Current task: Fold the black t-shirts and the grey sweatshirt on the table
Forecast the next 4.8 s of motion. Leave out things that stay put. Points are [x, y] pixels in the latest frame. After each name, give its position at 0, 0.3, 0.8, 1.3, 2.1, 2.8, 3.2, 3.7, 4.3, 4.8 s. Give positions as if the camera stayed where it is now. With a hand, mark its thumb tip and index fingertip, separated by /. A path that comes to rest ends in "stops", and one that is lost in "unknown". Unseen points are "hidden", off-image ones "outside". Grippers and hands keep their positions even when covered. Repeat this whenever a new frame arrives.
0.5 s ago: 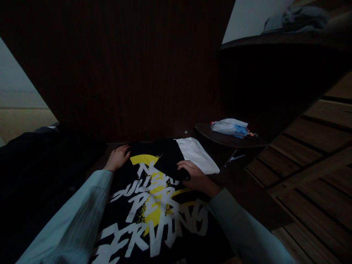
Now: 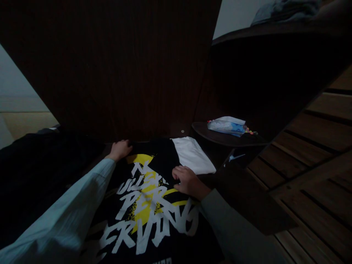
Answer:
black t-shirt with white and yellow print: [147, 203] [164, 199] [163, 196] [162, 195] [161, 195] [160, 195] [156, 200] [154, 202] stops
left hand: [133, 147]/[132, 146] [167, 142]/[163, 144] [171, 145]/[165, 147] [165, 142]/[162, 144] [166, 146]/[170, 143] [165, 149]/[170, 142] [164, 144]/[162, 139] [155, 158]/[156, 150] [153, 165]/[156, 154] [150, 162]/[153, 153]
right hand: [176, 184]/[175, 182] [173, 184]/[176, 182] [174, 184]/[176, 182] [177, 179]/[181, 178] [179, 183]/[174, 181] [170, 172]/[170, 161] stops

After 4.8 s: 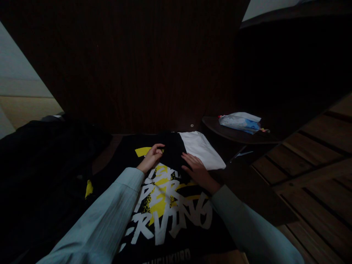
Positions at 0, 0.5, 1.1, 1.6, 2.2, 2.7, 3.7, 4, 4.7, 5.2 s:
left hand: [162, 156]/[164, 147] [160, 153]/[162, 147] [159, 152]/[160, 149] [157, 156]/[164, 150] [168, 164]/[174, 152] stops

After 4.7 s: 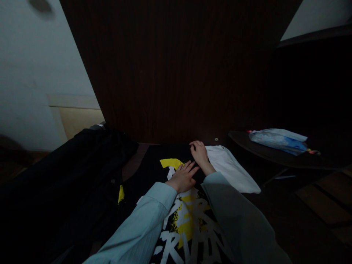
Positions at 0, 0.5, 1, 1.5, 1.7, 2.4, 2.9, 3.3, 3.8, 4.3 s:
right hand: [192, 146]/[188, 146] [188, 151]/[185, 149] [189, 151]/[185, 147] [188, 151]/[185, 145] [187, 151]/[184, 146] [186, 153]/[181, 150] [185, 154]/[181, 150] [186, 152]/[182, 148] [192, 148]/[190, 143] [192, 150]/[191, 149]

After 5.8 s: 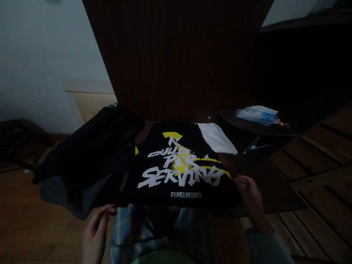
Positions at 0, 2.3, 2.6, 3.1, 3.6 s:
left hand: [112, 209]/[115, 207] [127, 183]/[128, 179] [144, 150]/[142, 143] [142, 144]/[140, 141] [144, 146]/[143, 139]
right hand: [236, 180]/[237, 178] [226, 183]/[228, 189] [179, 151]/[182, 155] [161, 136]/[159, 134] [162, 136]/[159, 134]

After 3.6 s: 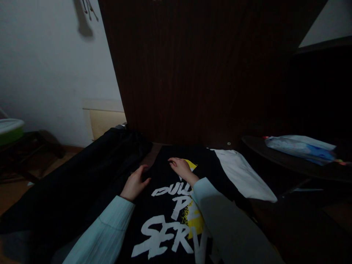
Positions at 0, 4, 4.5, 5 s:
black t-shirt with white and yellow print: [188, 207] [195, 214] [197, 214] [199, 212]
right hand: [171, 164]/[168, 161] [182, 158]/[179, 151] [182, 158]/[181, 151] [182, 162]/[183, 155]

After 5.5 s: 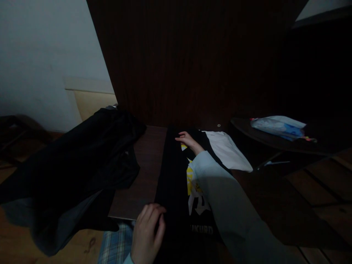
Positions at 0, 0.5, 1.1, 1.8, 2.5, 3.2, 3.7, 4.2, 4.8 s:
left hand: [160, 216]/[166, 213] [161, 215]/[166, 212] [152, 233]/[154, 224] [151, 228]/[152, 224] [153, 234]/[149, 228] [163, 244]/[162, 244] [161, 250]/outside [152, 257]/outside [184, 153]/[182, 146]
right hand: [175, 138]/[178, 134] [183, 155]/[183, 150] [187, 158]/[187, 151] [185, 163]/[186, 161] [185, 163]/[185, 159] [185, 164]/[187, 162] [184, 164]/[185, 161] [184, 164]/[188, 161] [187, 161]/[187, 156]

